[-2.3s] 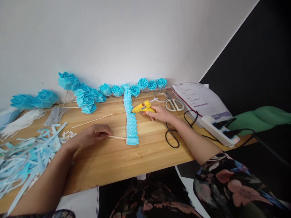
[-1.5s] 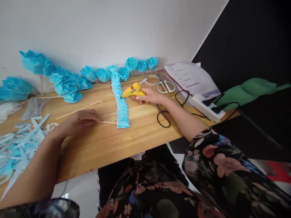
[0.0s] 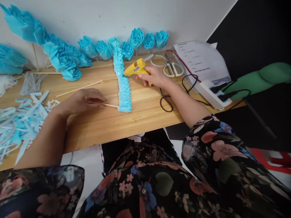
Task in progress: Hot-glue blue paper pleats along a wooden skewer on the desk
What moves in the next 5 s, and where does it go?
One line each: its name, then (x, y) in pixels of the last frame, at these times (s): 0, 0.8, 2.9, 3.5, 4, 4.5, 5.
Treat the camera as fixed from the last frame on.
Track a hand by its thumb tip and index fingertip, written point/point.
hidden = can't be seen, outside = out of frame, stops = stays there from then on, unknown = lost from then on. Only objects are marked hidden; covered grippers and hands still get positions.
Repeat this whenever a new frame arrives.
yellow hot glue gun: (137, 67) (138, 68) (138, 67) (139, 67) (140, 63) (138, 68) (141, 60)
right hand: (133, 75)/(136, 76) (135, 76)/(137, 77) (135, 74)/(138, 76) (137, 79)/(139, 76) (137, 74)/(136, 70) (136, 78)/(138, 76) (138, 71)/(137, 68)

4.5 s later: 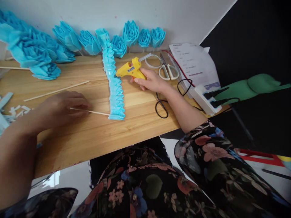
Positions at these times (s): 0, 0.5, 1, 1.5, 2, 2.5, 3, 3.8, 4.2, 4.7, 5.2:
yellow hot glue gun: (131, 68) (135, 59) (129, 67) (132, 63) (132, 64) (129, 66) (130, 66) (128, 68) (132, 61) (129, 66) (129, 67)
right hand: (130, 80)/(131, 77) (132, 72)/(130, 68) (127, 77)/(127, 73) (130, 73)/(128, 69) (131, 71)/(129, 68) (129, 75)/(126, 72) (130, 75)/(127, 71) (127, 77)/(126, 75) (129, 70)/(128, 66) (127, 75)/(127, 74) (128, 75)/(127, 72)

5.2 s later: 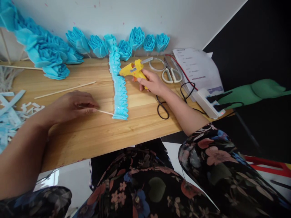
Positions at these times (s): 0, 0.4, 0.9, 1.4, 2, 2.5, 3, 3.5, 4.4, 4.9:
bare wooden skewer: (65, 90) (65, 90) (65, 91) (73, 88) (68, 94) (83, 90) (80, 92) (79, 89) (72, 92) (78, 90)
left hand: (98, 109)/(98, 110) (94, 103)/(93, 108) (75, 88)/(74, 88) (68, 86)/(70, 88) (66, 83)/(70, 84) (81, 88)/(85, 88) (77, 90)/(83, 88) (75, 86)/(80, 86) (67, 85)/(77, 87) (74, 84)/(81, 84)

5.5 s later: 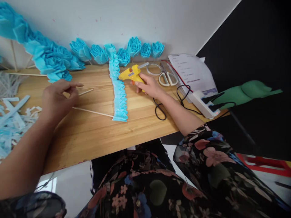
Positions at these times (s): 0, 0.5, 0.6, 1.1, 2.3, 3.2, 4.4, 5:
bare wooden skewer: (80, 94) (79, 94) (80, 94) (79, 95) (56, 95) stops

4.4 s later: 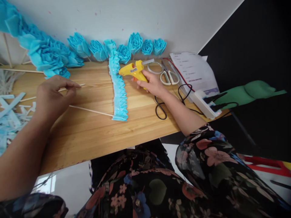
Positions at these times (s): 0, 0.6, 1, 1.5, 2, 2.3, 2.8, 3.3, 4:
left hand: (75, 87)/(80, 87) (77, 86)/(80, 89) (74, 88)/(80, 89) (73, 89)/(79, 90) (79, 89)/(81, 91) (79, 89)/(82, 91) (78, 90)/(83, 93) (77, 91)/(82, 94) (81, 90)/(83, 93)

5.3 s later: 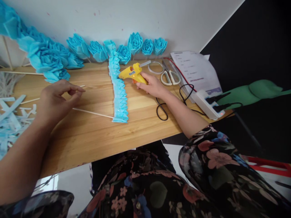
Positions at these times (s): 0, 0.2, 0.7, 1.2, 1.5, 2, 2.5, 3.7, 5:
yellow hot glue gun: (133, 72) (134, 71) (133, 70) (136, 68) (135, 72) (135, 72) (135, 71) (136, 72) (145, 100)
left hand: (81, 90)/(83, 93) (82, 89)/(84, 92) (83, 90)/(83, 93) (81, 89)/(80, 95) (82, 90)/(80, 96) (82, 92)/(85, 93) (83, 95)/(86, 98) (84, 96)/(87, 101) (109, 103)/(110, 107)
right hand: (132, 83)/(133, 81) (132, 82)/(132, 79) (132, 82)/(131, 78) (134, 79)/(133, 73) (133, 83)/(135, 79) (133, 83)/(135, 79) (134, 82)/(135, 79) (135, 83)/(137, 80) (145, 111)/(146, 108)

